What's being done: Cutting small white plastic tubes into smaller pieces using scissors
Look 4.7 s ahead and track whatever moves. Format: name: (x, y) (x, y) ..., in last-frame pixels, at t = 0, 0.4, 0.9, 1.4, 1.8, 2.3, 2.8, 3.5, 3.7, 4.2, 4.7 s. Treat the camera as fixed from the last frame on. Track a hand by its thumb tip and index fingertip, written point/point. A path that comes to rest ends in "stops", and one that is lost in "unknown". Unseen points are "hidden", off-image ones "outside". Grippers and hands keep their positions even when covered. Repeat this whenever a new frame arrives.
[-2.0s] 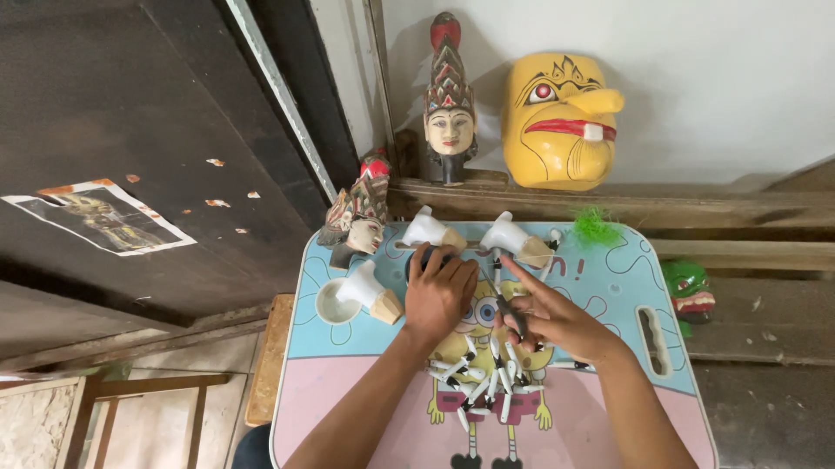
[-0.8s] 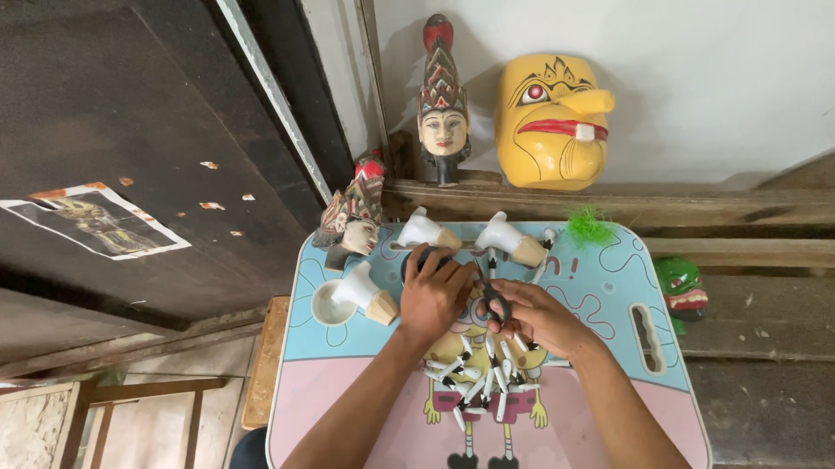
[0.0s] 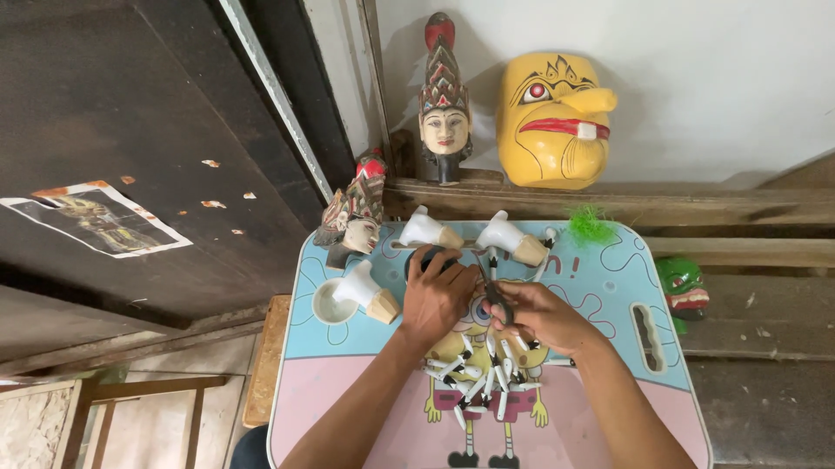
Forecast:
black-handled scissors: (493, 293) (503, 283) (541, 264) (511, 275) (512, 274) (511, 275) (524, 270) (548, 259) (557, 254) (576, 246) (587, 248)
right hand: (496, 315)/(477, 295) (507, 304)/(491, 274) (554, 268)/(521, 251) (489, 291)/(506, 267) (489, 288)/(506, 270) (492, 290)/(506, 269) (505, 286)/(520, 267) (528, 275)/(542, 256) (537, 271)/(550, 253) (554, 264)/(572, 248) (567, 263)/(583, 246)

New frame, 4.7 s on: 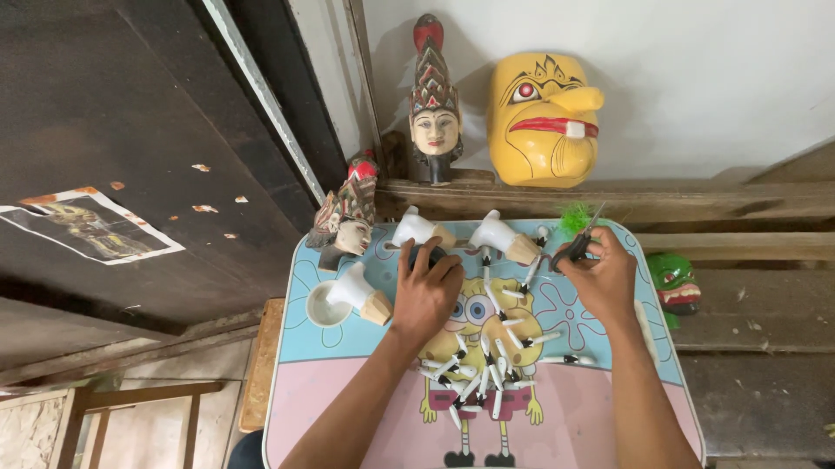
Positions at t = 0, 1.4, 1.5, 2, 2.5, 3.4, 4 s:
black-handled scissors: (578, 244) (573, 249) (573, 249) (576, 246) (507, 295) (487, 293) (487, 293)
right hand: (558, 259)/(574, 242) (561, 265)/(571, 246) (560, 266)/(574, 246) (560, 264)/(570, 241) (508, 302)/(487, 272) (484, 304)/(469, 302) (480, 311)/(468, 304)

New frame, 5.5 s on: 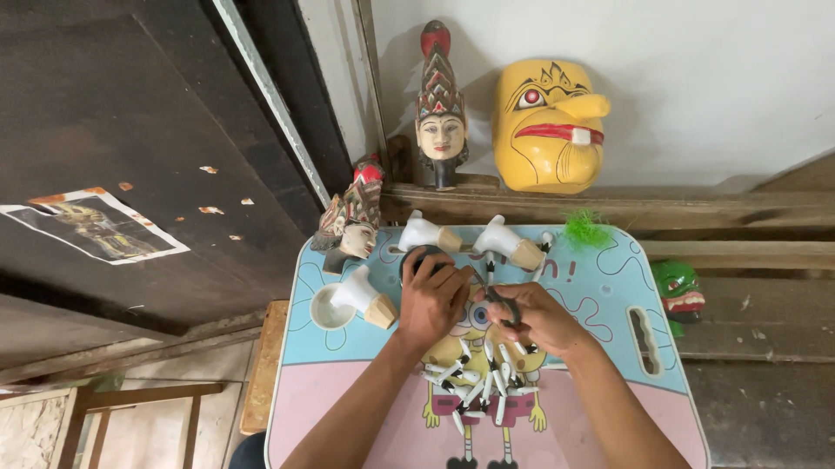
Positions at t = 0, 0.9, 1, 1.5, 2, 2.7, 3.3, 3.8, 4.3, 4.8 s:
black-handled scissors: (493, 297) (496, 295) (497, 295) (494, 297) (496, 297) (495, 297) (496, 296) (495, 297) (516, 287) (509, 272)
left hand: (468, 276)/(471, 273) (470, 277)/(474, 275) (470, 278)/(474, 274) (469, 276)/(473, 275) (468, 277)/(471, 273) (465, 276)/(468, 272) (467, 274)/(467, 275) (466, 273)/(464, 274) (466, 271)/(464, 269) (479, 290)/(475, 261)
right hand: (488, 308)/(486, 315) (490, 300)/(491, 314) (490, 301)/(492, 313) (486, 316)/(473, 304) (495, 309)/(479, 310) (496, 301)/(495, 315) (491, 305)/(483, 311) (486, 314)/(482, 313) (529, 290)/(499, 255) (502, 294)/(498, 264)

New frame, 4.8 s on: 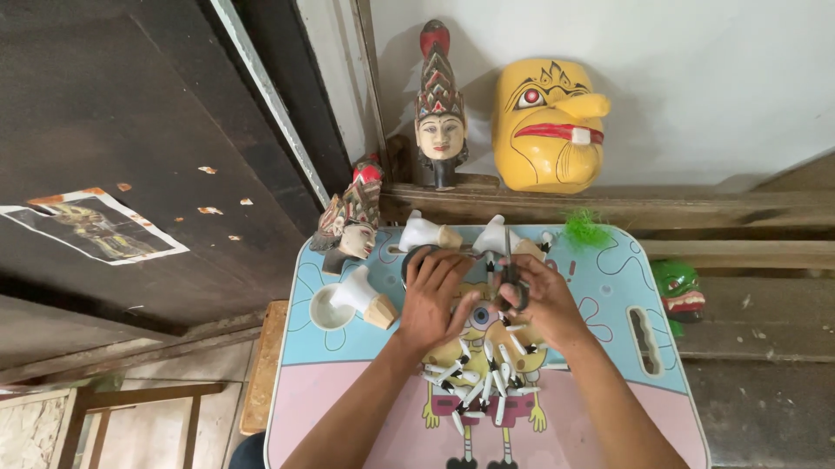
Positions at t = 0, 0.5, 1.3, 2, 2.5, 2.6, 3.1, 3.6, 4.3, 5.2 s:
black-handled scissors: (509, 272) (498, 278) (496, 272) (569, 285) stops
left hand: (479, 290)/(475, 261) (503, 322)/(492, 275) (500, 309)/(488, 267) (466, 273)/(467, 267) (457, 273)/(466, 266) (455, 275)/(466, 265) (464, 279)/(474, 270) stops
right hand: (502, 294)/(498, 264) (485, 306)/(492, 262) (488, 294)/(494, 259) (567, 302)/(567, 273) (574, 290)/(573, 271) (577, 271)/(576, 258) (508, 298)/(506, 295) (508, 294)/(505, 291) (567, 340)/(573, 336) (556, 327)/(564, 327)

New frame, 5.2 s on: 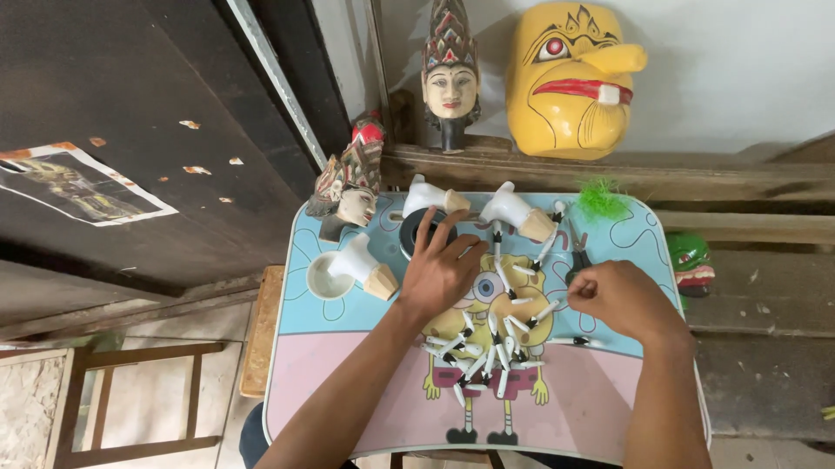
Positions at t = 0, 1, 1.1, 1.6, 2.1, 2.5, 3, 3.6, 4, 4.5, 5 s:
bunch of small white tubes with black tape: (483, 353) (483, 353) (483, 353) (483, 353) (470, 341) (474, 312) (481, 310) stops
short white tube with black tape: (579, 340) (579, 340) (579, 340) (550, 301) (558, 303) (558, 303) hidden hidden hidden hidden hidden
left hand: (477, 251)/(484, 247) (481, 253)/(483, 252) (481, 253)/(482, 252) (482, 253)/(483, 252) (481, 253)/(483, 252) (472, 247)/(483, 239) (474, 247)/(486, 241) (510, 286)/(513, 257) (501, 265)/(501, 255) (492, 258)/(496, 252) (487, 252)/(494, 246)
right hand: (566, 303)/(574, 303) (579, 301)/(577, 307) (575, 305)/(578, 313) (563, 312)/(565, 320) (491, 395)/(494, 393) (477, 393)/(475, 388) (529, 355)/(531, 353) (506, 272)/(503, 265) (503, 267)/(497, 262) (510, 256)/(504, 252) (517, 252)/(512, 249)

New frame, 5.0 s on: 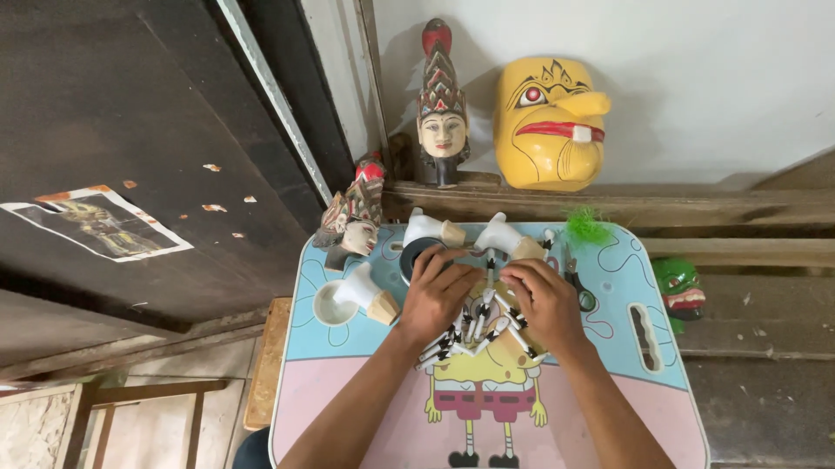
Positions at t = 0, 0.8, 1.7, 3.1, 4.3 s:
left hand: (478, 275)/(484, 270) (487, 283)/(489, 275) stops

